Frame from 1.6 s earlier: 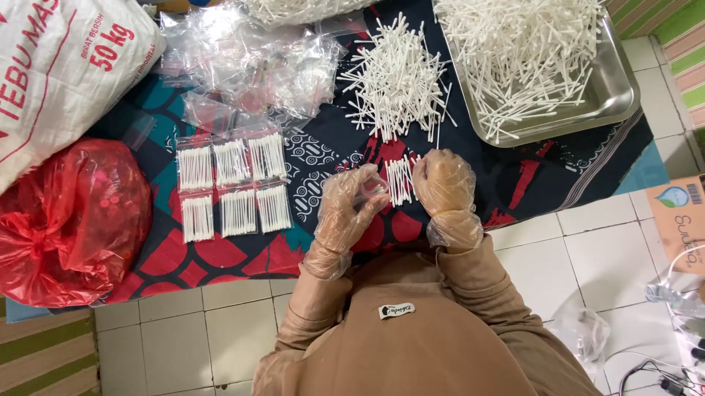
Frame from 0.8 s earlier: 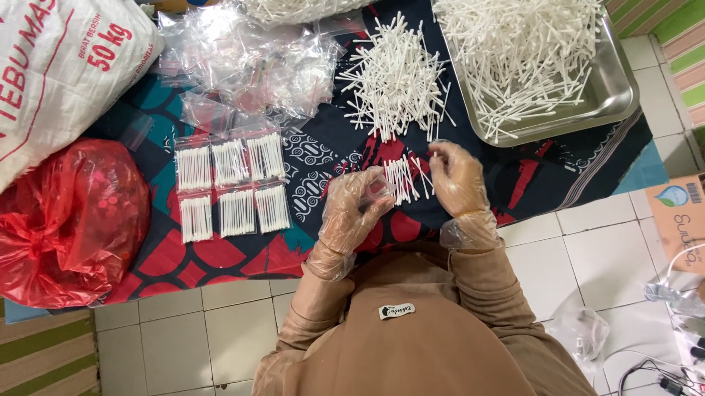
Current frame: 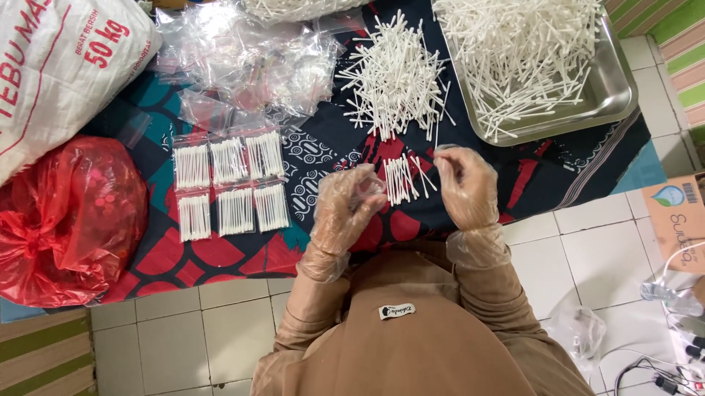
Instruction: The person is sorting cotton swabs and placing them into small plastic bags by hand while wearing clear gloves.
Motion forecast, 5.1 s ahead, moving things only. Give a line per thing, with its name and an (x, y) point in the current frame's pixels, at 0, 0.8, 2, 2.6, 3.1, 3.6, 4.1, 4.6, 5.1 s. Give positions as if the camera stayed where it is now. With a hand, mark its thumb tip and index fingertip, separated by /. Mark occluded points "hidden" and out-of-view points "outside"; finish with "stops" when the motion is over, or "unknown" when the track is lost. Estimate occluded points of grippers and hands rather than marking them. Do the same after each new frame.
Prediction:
small clear zip bag: (369, 188) (373, 189) (372, 191) (384, 197) (362, 187) (365, 188) (386, 192) (395, 197) (349, 187)
white cotton swab: (423, 175) (423, 175) (417, 162) (401, 188) hidden hidden hidden hidden hidden
white cotton swab: hidden hidden hidden hidden (410, 177) (393, 179) (443, 163) hidden hidden
left hand: (390, 198)/(379, 164) (392, 199)/(380, 168) (391, 199)/(377, 169) (407, 207)/(395, 174) (380, 197)/(365, 163) (384, 198)/(369, 165) (401, 206)/(392, 172) (410, 212)/(399, 177) (367, 193)/(348, 163)
right hand: (438, 159)/(437, 157) (441, 163)/(440, 145) (425, 166)/(425, 167) (419, 182)/(419, 175) (412, 174)/(416, 167) (415, 165)/(418, 164) (446, 150)/(451, 131) (399, 185)/(400, 181) (383, 181)/(386, 177)

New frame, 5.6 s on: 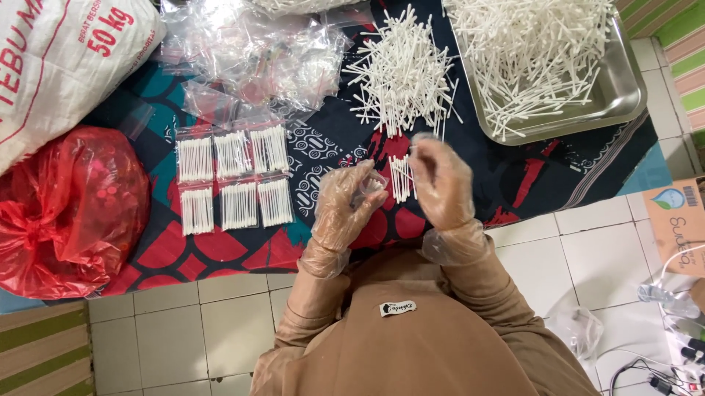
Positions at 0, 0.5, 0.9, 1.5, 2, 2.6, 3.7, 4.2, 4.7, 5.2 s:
small clear zip bag: (371, 185) (392, 195) (362, 184) (375, 189) (392, 193) (377, 189) (384, 194) (373, 191) (377, 190) (394, 190)
white cotton swab: hidden hidden hidden hidden hidden hidden hidden (400, 162) (401, 170) (403, 183)
left hand: (390, 196)/(375, 163) (410, 206)/(400, 167) (384, 191)/(369, 159) (395, 198)/(382, 165) (407, 206)/(397, 171) (397, 197)/(385, 164) (400, 207)/(387, 173) (391, 200)/(377, 169) (393, 198)/(379, 166) (408, 203)/(398, 168)
right hand: (407, 159)/(410, 144) (399, 182)/(401, 175) (400, 169)/(401, 167) (414, 155)/(416, 145) (398, 179)/(401, 178) (411, 163)/(421, 160) (410, 168)/(406, 166) (399, 169)/(410, 160) (416, 161)/(414, 154) (422, 177)/(425, 177)

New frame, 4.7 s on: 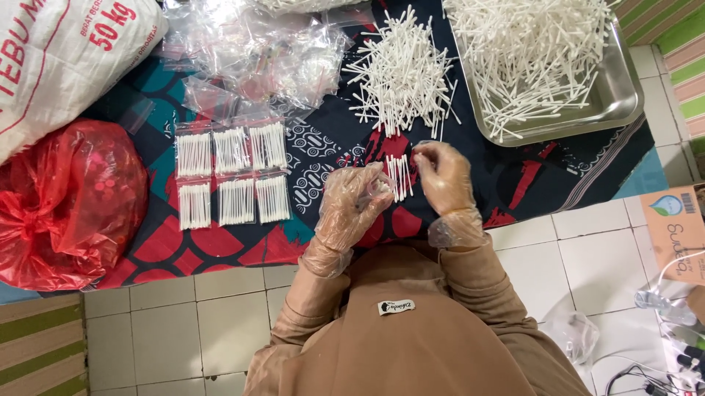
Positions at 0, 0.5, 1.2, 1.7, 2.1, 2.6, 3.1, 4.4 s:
small clear zip bag: (378, 188) (394, 188) (370, 190) (371, 190) (388, 193) (370, 189) stops
white cotton swab: hidden hidden hidden (416, 156) (405, 184) hidden hidden hidden
left hand: (393, 196)/(380, 164) (409, 202)/(399, 167) (385, 198)/(373, 171) (386, 197)/(375, 171) (404, 201)/(395, 177) (384, 198)/(373, 169) (390, 201)/(377, 171) (384, 201)/(375, 171)
right hand: (416, 160)/(415, 153) (423, 175)/(426, 176) (397, 166)/(407, 161) (413, 159)/(416, 150) (419, 174)/(425, 174) (408, 161)/(410, 154) (408, 166)/(411, 166) (397, 171)/(405, 166)

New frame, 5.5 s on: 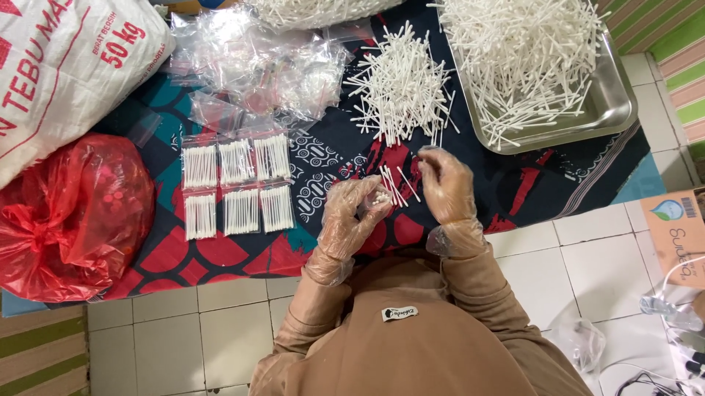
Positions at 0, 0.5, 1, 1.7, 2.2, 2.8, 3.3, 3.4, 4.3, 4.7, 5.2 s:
small clear zip bag: (378, 200) (390, 204) (373, 198) (387, 205) (380, 201) (367, 196) (373, 199) (378, 200) (364, 198) (368, 199) (385, 203)
white cotton swab: (409, 184) (409, 184) (404, 173) (423, 186) hidden hidden hidden hidden hidden hidden hidden
white cotton swab: hidden hidden hidden hidden hidden hidden (401, 181) (401, 181) (401, 181) (396, 170) (436, 181)
left hand: (391, 208)/(380, 181) (403, 212)/(397, 184) (386, 207)/(374, 179) (402, 212)/(392, 183) (392, 208)/(383, 181) (384, 201)/(369, 173) (389, 205)/(375, 177) (390, 208)/(379, 179) (378, 204)/(366, 177) (381, 205)/(370, 177) (395, 209)/(387, 182)
right hand: (420, 165)/(417, 156) (398, 194)/(400, 193) (400, 176)/(409, 167) (439, 175)/(448, 168) (419, 174)/(407, 171) (395, 178)/(401, 180) (405, 180)/(404, 174) (415, 168)/(411, 157) (392, 183)/(400, 173) (397, 178)/(399, 175) (447, 160)/(451, 157)

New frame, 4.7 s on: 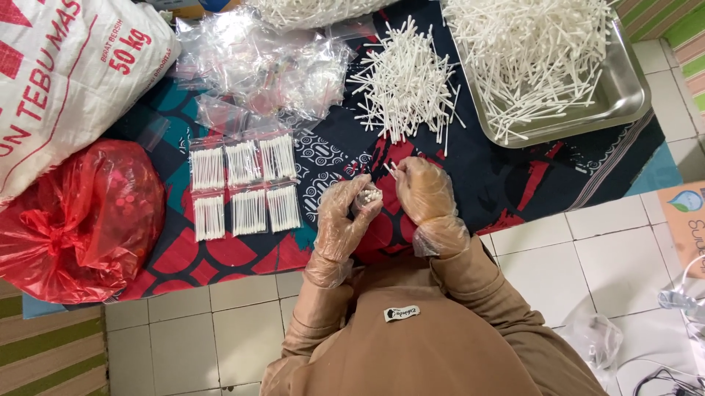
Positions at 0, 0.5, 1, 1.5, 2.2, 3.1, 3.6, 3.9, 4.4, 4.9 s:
small clear zip bag: (368, 197) (385, 201) (376, 198) (370, 196) (387, 201) (373, 199) (387, 204) (381, 201) (378, 196) (381, 187)
white cotton swab: (394, 167) (428, 177) hidden hidden hidden hidden hidden hidden hidden hidden
white cotton swab: (401, 178) (401, 178) (401, 178) (400, 171) (395, 201) hidden hidden hidden hidden hidden
white cotton swab: (389, 171) (389, 171) (389, 171) (389, 171) (389, 171) (413, 177) (392, 202) hidden hidden hidden
left hand: (382, 203)/(370, 175) (395, 207)/(386, 180) (388, 205)/(378, 178) (386, 203)/(372, 174) (402, 212)/(391, 183) (385, 205)/(375, 178) (402, 213)/(396, 184) (394, 208)/(387, 181) (396, 216)/(383, 180) (387, 201)/(390, 204)
right hand: (398, 176)/(401, 172) (447, 156)/(450, 153) (405, 171)/(401, 167) (406, 177)/(407, 171) (392, 187)/(394, 184) (410, 159)/(412, 144) (386, 193)/(391, 189) (400, 182)/(395, 165) (385, 216)/(388, 211) (385, 209)/(396, 201)

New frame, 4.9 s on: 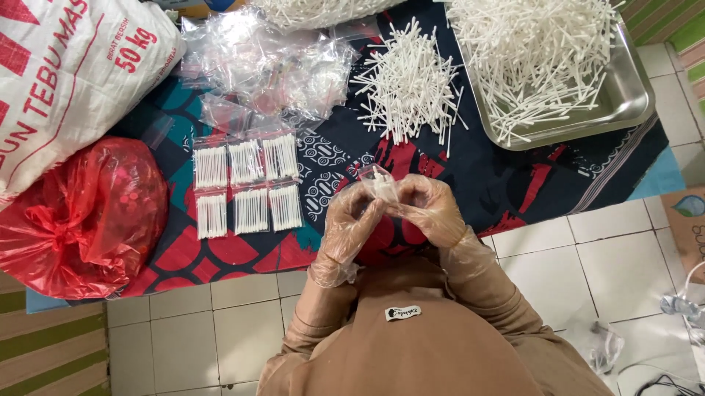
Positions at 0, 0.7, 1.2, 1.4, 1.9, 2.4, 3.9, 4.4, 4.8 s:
small clear zip bag: (380, 186) (380, 189) (390, 182) (386, 186) (392, 186) (398, 191) (407, 191) (397, 197) (396, 204)
left hand: (386, 200)/(389, 203) (390, 204)/(385, 201) (393, 201)/(386, 190) (392, 199)/(390, 189) (389, 203)/(394, 197) (395, 207)/(397, 201) (396, 209)/(398, 206) (399, 211)/(400, 206) (410, 215)/(406, 211)
right hand: (384, 208)/(395, 201) (383, 203)/(389, 192) (392, 191)/(400, 194) (385, 196)/(396, 196) (390, 194)/(397, 196) (385, 196)/(394, 196) (395, 197)/(399, 186) (401, 200)/(404, 177) (411, 197)/(412, 183)

